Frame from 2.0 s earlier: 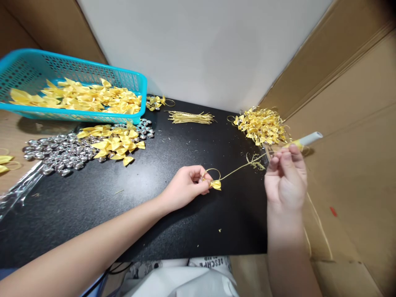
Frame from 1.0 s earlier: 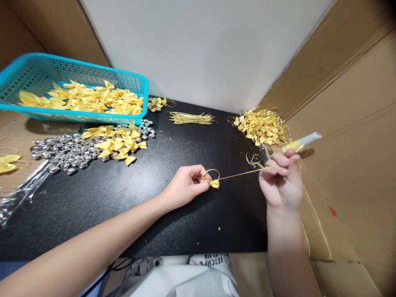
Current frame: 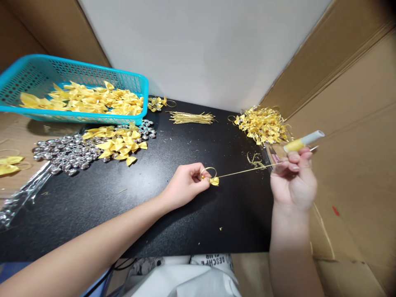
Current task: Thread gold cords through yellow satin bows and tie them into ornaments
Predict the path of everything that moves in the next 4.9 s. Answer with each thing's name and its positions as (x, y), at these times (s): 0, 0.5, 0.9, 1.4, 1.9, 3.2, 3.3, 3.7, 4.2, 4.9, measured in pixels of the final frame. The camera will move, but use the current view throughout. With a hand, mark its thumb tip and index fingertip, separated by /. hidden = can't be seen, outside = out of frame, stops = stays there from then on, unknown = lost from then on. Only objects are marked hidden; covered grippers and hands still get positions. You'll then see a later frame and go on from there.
yellow satin bow with gold cord and silver bell: (214, 181) (215, 182) (215, 180) (212, 180) (208, 176) (221, 193) (221, 192) (222, 191) (219, 192) (218, 193)
left hand: (159, 185)/(154, 186) (160, 183)/(158, 186) (161, 181)/(159, 183) (155, 180)/(154, 177) (152, 177)/(158, 161) (166, 181)/(165, 189) (165, 180)/(164, 188) (162, 175)/(160, 183) stops
right hand: (259, 149)/(255, 154) (253, 151)/(248, 153) (247, 153)/(244, 154) (238, 154)/(236, 153) (204, 171)/(205, 168) (165, 173)/(162, 168) (165, 174)/(161, 168) (166, 172)/(161, 170) (163, 176)/(159, 172) (162, 175)/(160, 172)

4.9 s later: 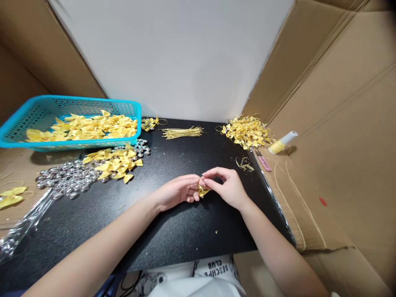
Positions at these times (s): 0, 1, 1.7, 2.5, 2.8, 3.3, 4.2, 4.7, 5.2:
yellow satin bow with gold cord and silver bell: (202, 191) (202, 192) (201, 190) (200, 189) (201, 188) (203, 182) (204, 169) (188, 174) (184, 174)
left hand: (151, 182)/(151, 189) (150, 183)/(151, 189) (147, 181)/(149, 189) (143, 178)/(145, 185) (147, 181)/(148, 187) (148, 192)/(155, 172) (147, 191)/(148, 157) (136, 170)/(136, 167) (133, 174)/(132, 169)
right hand: (153, 182)/(151, 179) (151, 183)/(150, 183) (154, 189)/(152, 181) (153, 183)/(150, 181) (157, 179)/(155, 180) (164, 176)/(158, 172) (169, 169)/(167, 170) (167, 170)/(169, 170) (167, 168)/(172, 168)

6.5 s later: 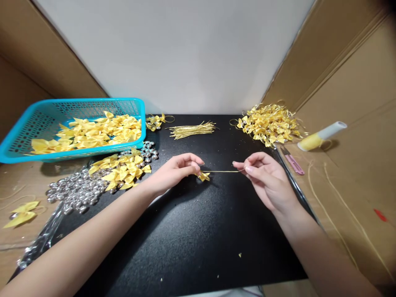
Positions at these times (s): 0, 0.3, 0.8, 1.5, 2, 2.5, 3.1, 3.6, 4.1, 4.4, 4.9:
yellow satin bow with gold cord and silver bell: (203, 176) (201, 168) (195, 185) (195, 188) (192, 183) (194, 185) (193, 185) (192, 185) (193, 185) (193, 185) (194, 189)
left hand: (150, 170)/(150, 167) (150, 164)/(150, 160) (149, 197)/(148, 183) (148, 195)/(147, 183) (147, 196)/(148, 187) (146, 194)/(146, 185) (144, 195)/(145, 189) (140, 193)/(143, 190) (145, 196)/(146, 195) (146, 196)/(146, 196) (150, 193)/(147, 196)
right hand: (195, 169)/(200, 164) (183, 167)/(187, 160) (177, 199)/(175, 191) (148, 193)/(150, 190) (148, 194)/(151, 196) (152, 190)/(155, 194) (150, 193)/(154, 196) (166, 182)/(160, 176) (155, 176)/(153, 171) (149, 176)/(147, 170) (146, 176)/(144, 169)

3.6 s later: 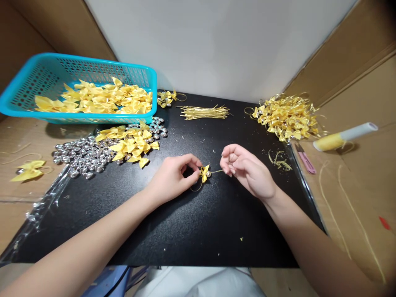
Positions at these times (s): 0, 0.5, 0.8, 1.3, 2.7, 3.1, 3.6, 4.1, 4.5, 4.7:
yellow satin bow with gold cord and silver bell: (205, 173) (208, 173) (208, 173) (210, 177) (212, 176) (214, 178) (219, 179) (223, 182) stops
left hand: (147, 175)/(150, 173) (152, 178)/(153, 178) (154, 178)/(153, 179) (158, 175)/(154, 179) (155, 176)/(152, 178) (154, 175)/(152, 175) (158, 176)/(155, 175) (161, 181)/(163, 181) (163, 184)/(161, 184) (163, 184)/(157, 184)
right hand: (179, 167)/(174, 159) (171, 157)/(168, 153) (166, 156)/(162, 150) (162, 155)/(160, 149) (165, 153)/(164, 145) (161, 154)/(158, 145) (160, 153)/(159, 142) (168, 139)/(168, 129) (170, 135)/(171, 126) (171, 136)/(171, 126)

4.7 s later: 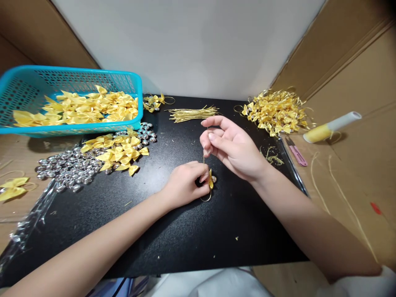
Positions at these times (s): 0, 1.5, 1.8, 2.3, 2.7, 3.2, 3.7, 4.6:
yellow satin bow with gold cord and silver bell: (211, 180) (214, 181) (214, 181) (216, 182) (217, 181) (220, 183) (226, 183) (220, 180)
pink thread snips: (296, 153) (296, 153) (296, 153) (296, 153) (296, 153) (296, 153) (296, 153) (308, 146)
left hand: (156, 185)/(149, 186) (156, 187)/(157, 183) (155, 187)/(150, 187) (157, 185)/(148, 189) (158, 184)/(148, 189) (158, 185)/(148, 189) (161, 182)/(151, 178) (162, 177)/(150, 176)
right hand: (156, 137)/(154, 127) (152, 124)/(154, 114) (145, 127)/(145, 117) (146, 131)/(147, 120) (146, 132)/(148, 122) (151, 129)/(155, 120) (164, 139)/(167, 133) (241, 152)/(244, 156)

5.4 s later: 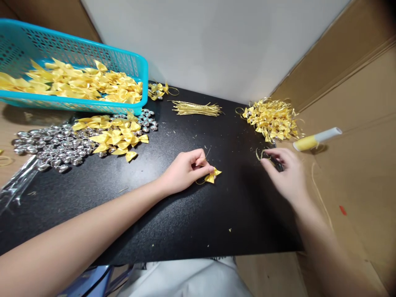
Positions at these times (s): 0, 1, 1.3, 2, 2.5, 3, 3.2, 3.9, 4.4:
yellow satin bow with gold cord and silver bell: (212, 175) (198, 175) (199, 177) (200, 173) (199, 174) (198, 177) (198, 175) stops
pink thread snips: (277, 162) (265, 159) (265, 159) (265, 159) (265, 159) (265, 159) (265, 159) (265, 159) (274, 159)
left hand: (162, 170)/(144, 169) (164, 158)/(153, 172) (163, 156)/(153, 171) (165, 159)/(156, 171) (165, 160)/(157, 172) (166, 156)/(158, 167) (164, 154)/(157, 165) (162, 152)/(154, 163) (153, 159)/(142, 158)
right hand: (210, 162)/(210, 158) (153, 175)/(153, 179) (154, 175)/(154, 180) (153, 178)/(157, 180) (152, 176)/(158, 180) (156, 177)/(158, 181) (157, 176)/(158, 181) (155, 179)/(158, 179) (227, 164)/(232, 160)

